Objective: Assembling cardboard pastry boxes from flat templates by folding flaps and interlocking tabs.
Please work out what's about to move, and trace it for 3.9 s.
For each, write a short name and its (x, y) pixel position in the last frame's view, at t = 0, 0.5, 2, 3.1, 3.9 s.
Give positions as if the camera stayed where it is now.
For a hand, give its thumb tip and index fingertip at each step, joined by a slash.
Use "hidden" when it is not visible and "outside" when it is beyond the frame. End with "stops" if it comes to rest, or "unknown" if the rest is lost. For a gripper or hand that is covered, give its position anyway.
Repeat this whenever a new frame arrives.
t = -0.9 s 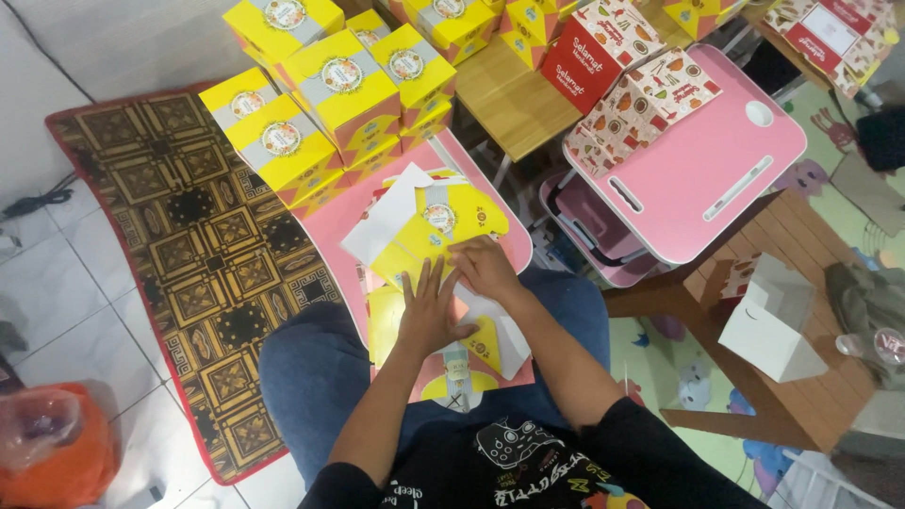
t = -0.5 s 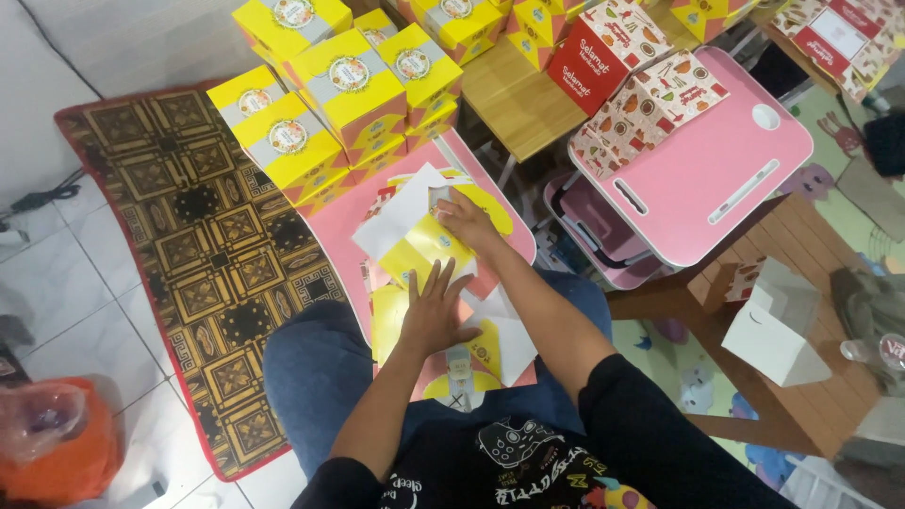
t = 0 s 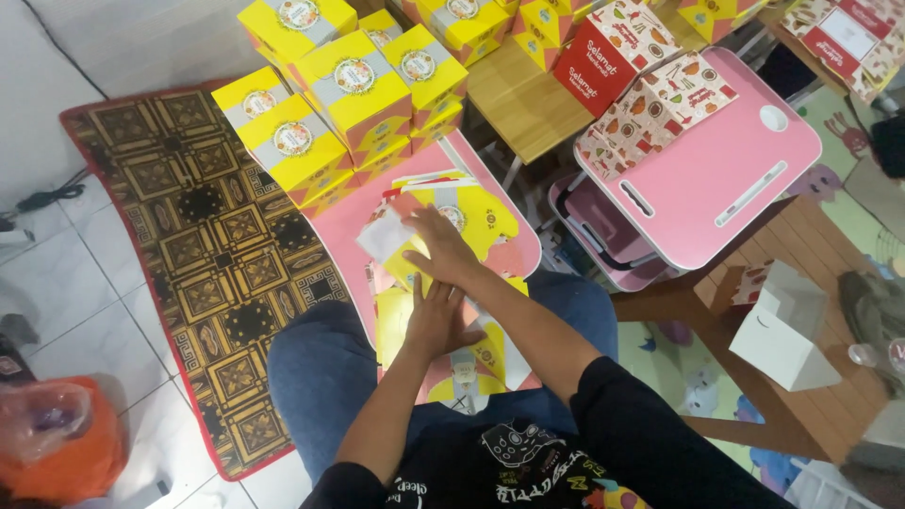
yellow, pink and white cardboard pastry box template: (424, 264) (437, 265) (433, 242) (433, 239) (443, 239)
left hand: (488, 337)/(469, 279) (485, 328)/(462, 266) (350, 329)/(320, 314) (465, 293)/(461, 298) (393, 306)/(397, 300)
right hand: (404, 255)/(404, 218) (448, 226)/(456, 186) (471, 271)/(480, 239) (458, 321)/(458, 282) (478, 312)/(495, 271)

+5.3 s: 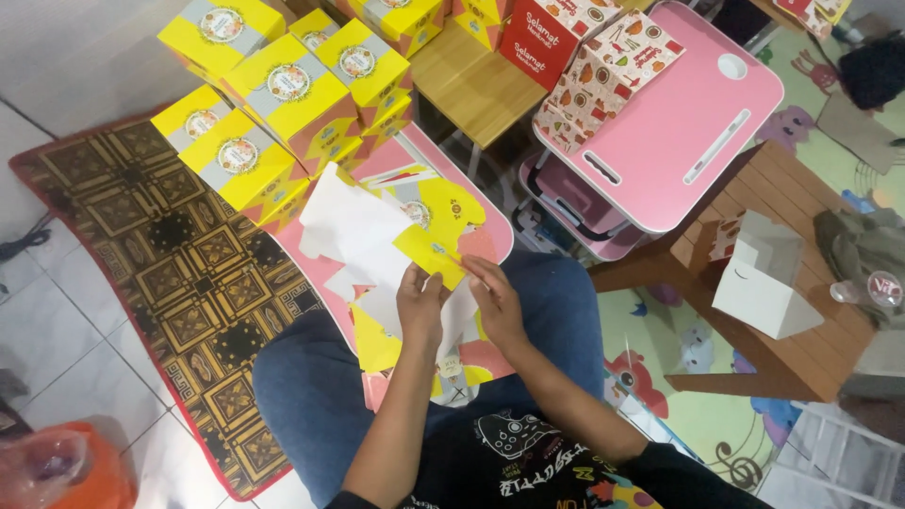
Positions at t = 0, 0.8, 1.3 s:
yellow, pink and white cardboard pastry box template: (385, 250) (389, 231) (388, 219)
left hand: (437, 272)/(424, 256) (453, 285)/(444, 257) (444, 292)/(439, 265)
right hand: (472, 282)/(463, 264) (460, 298)/(453, 262) (450, 303)/(454, 267)

